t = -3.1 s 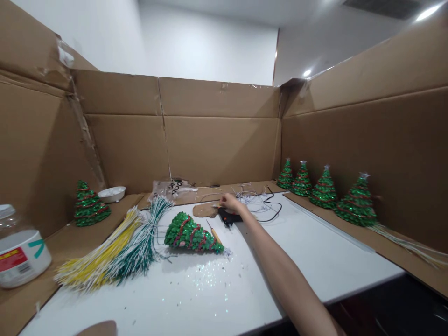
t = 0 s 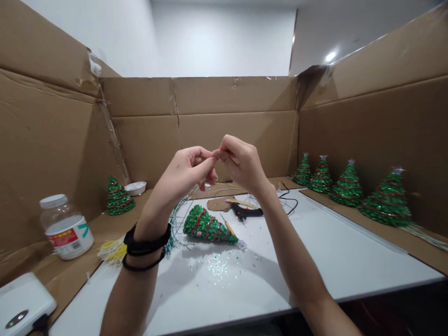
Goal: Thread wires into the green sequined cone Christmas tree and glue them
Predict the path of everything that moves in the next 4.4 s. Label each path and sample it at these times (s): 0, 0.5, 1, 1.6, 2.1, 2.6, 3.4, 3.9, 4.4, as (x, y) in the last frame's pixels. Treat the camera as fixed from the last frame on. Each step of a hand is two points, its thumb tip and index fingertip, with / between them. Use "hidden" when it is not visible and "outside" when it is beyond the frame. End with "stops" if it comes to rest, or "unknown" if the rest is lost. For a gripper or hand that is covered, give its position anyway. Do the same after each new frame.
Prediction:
yellow and white wire: (209, 168) (208, 171) (196, 170) (202, 171) (204, 178) (244, 146) (230, 178) (207, 200) (231, 204)
left hand: (225, 157)/(219, 164) (221, 159)/(218, 166) (205, 161)/(202, 166) (211, 160)/(207, 168) (218, 157)/(215, 160) (217, 167)/(215, 171) (219, 174)/(217, 181) (198, 199)/(195, 202) (199, 220)/(201, 226)
right hand: (216, 149)/(224, 162) (215, 153)/(216, 165) (207, 154)/(211, 166) (209, 152)/(217, 166) (218, 142)/(219, 152) (283, 117)/(277, 132) (236, 165)/(232, 165) (215, 205)/(215, 210) (221, 215)/(222, 220)

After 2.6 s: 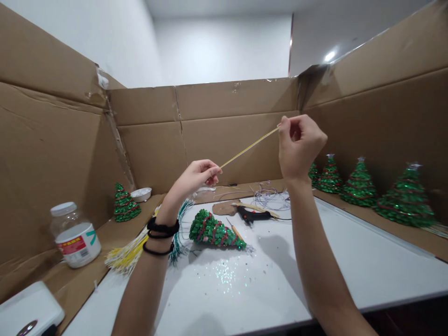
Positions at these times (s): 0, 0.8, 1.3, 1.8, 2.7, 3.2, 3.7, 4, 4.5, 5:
green sequined cone Christmas tree: (213, 231) (213, 231) (213, 231) (215, 235) (217, 239) stops
yellow and white wire: (249, 147) (235, 181) (212, 204) (237, 207) (229, 225) (231, 226) (230, 225) (222, 226) stops
left hand: (221, 169)/(220, 174) (223, 177)/(222, 184) (204, 203)/(201, 207) (205, 224)/(208, 231) (215, 229)/(215, 237) stops
right hand: (287, 116)/(281, 132) (241, 166)/(237, 166) (221, 209)/(221, 214) (227, 219)/(229, 224) (223, 227)/(223, 230) (226, 226)/(226, 232) stops

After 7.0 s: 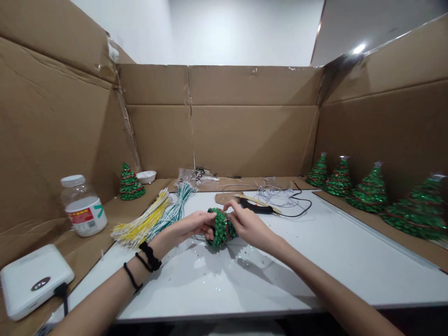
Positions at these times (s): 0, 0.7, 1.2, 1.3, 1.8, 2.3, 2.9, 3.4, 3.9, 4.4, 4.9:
yellow and white wire: (227, 217) (227, 216) (227, 219) (227, 220) (222, 221) (206, 225) (221, 219) (217, 220) (191, 244) (189, 245) (188, 267)
left hand: (219, 215)/(220, 228) (224, 225)/(221, 229) (222, 227)/(219, 231) (221, 228)/(217, 232) (219, 227)/(216, 230) (199, 228)/(196, 230) (192, 224)/(194, 233) (212, 221)/(217, 230) (222, 224)/(215, 230) (216, 224)/(218, 229) (214, 237)/(210, 240)
right hand: (230, 215)/(224, 213) (231, 219)/(221, 214) (233, 219)/(221, 212) (233, 220)/(221, 213) (224, 221)/(217, 210) (227, 228)/(215, 212) (223, 222)/(221, 217) (229, 203)/(235, 214) (228, 208)/(240, 220) (223, 216)/(234, 226) (224, 214)/(232, 226)

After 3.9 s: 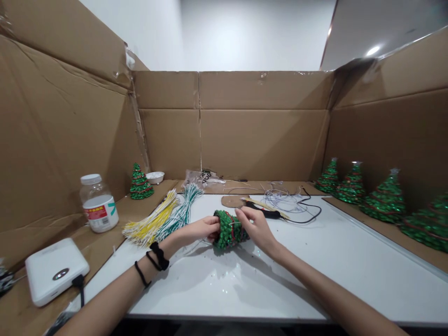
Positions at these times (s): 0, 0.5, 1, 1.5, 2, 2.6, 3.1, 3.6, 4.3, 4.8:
yellow and white wire: (199, 244) (197, 244) (196, 266) (203, 267) (201, 263) (204, 260) (206, 264) stops
black hot glue gun: (265, 212) (265, 212) (265, 212) (265, 212) (265, 212) (257, 210) (258, 204) (260, 215) stops
small bunch of yellow wires: (267, 208) (267, 208) (267, 208) (267, 208) (267, 208) hidden hidden (259, 201) (270, 198) (273, 205)
left hand: (230, 226)/(223, 232) (224, 225)/(225, 231) (222, 239)/(218, 241) (229, 231)/(224, 235) (226, 226)/(218, 230) (224, 222)/(215, 223) (223, 224)/(216, 223) stops
right hand: (236, 210)/(248, 223) (231, 218)/(242, 228) (232, 216)/(240, 228) (233, 215)/(234, 222) (236, 207)/(237, 213) (267, 216)/(260, 213) (261, 212)/(257, 210) (260, 207)/(252, 197) (265, 199)/(260, 196) (265, 219)/(259, 215)

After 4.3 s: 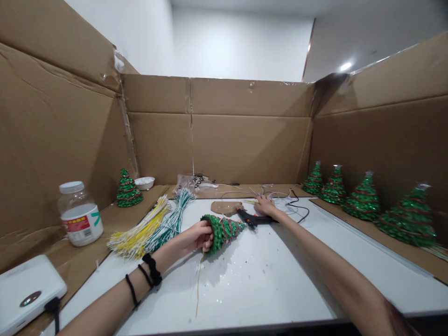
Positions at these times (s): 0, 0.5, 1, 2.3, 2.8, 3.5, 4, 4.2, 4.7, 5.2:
green sequined cone Christmas tree: (222, 231) (222, 230) (221, 231) (218, 230) (211, 228) stops
yellow and white wire: (199, 275) (199, 276) (199, 275) (214, 280) stops
black hot glue gun: (253, 219) (250, 217) (252, 205) (252, 220) (249, 226) stops
right hand: (257, 203)/(252, 200) (258, 223)/(252, 219) (249, 209)/(251, 212) (246, 229)/(257, 226) (242, 232)/(255, 232) (239, 229)/(253, 231) stops

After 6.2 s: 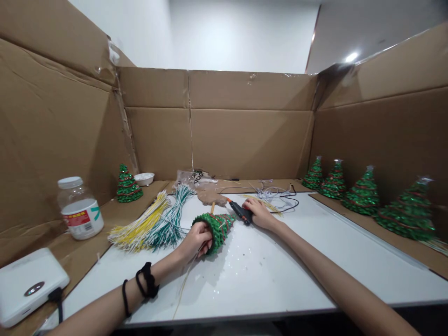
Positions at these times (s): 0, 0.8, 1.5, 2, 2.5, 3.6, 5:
green sequined cone Christmas tree: (216, 231) (217, 234) (211, 235) stops
yellow and white wire: (187, 275) (175, 252) (175, 255) (176, 261) (174, 260) (173, 260) (171, 267)
left hand: (215, 237)/(214, 238) (206, 241)/(207, 240) (207, 241)/(213, 238) (208, 237)/(203, 235) (208, 237)/(206, 235) (211, 232)/(211, 234) (213, 236)/(214, 233)
right hand: (253, 213)/(243, 212) (221, 208)/(220, 211) (213, 218)/(219, 225) (212, 222)/(215, 229) (210, 223)/(210, 231) (208, 222)/(204, 215) (206, 226)/(202, 213)

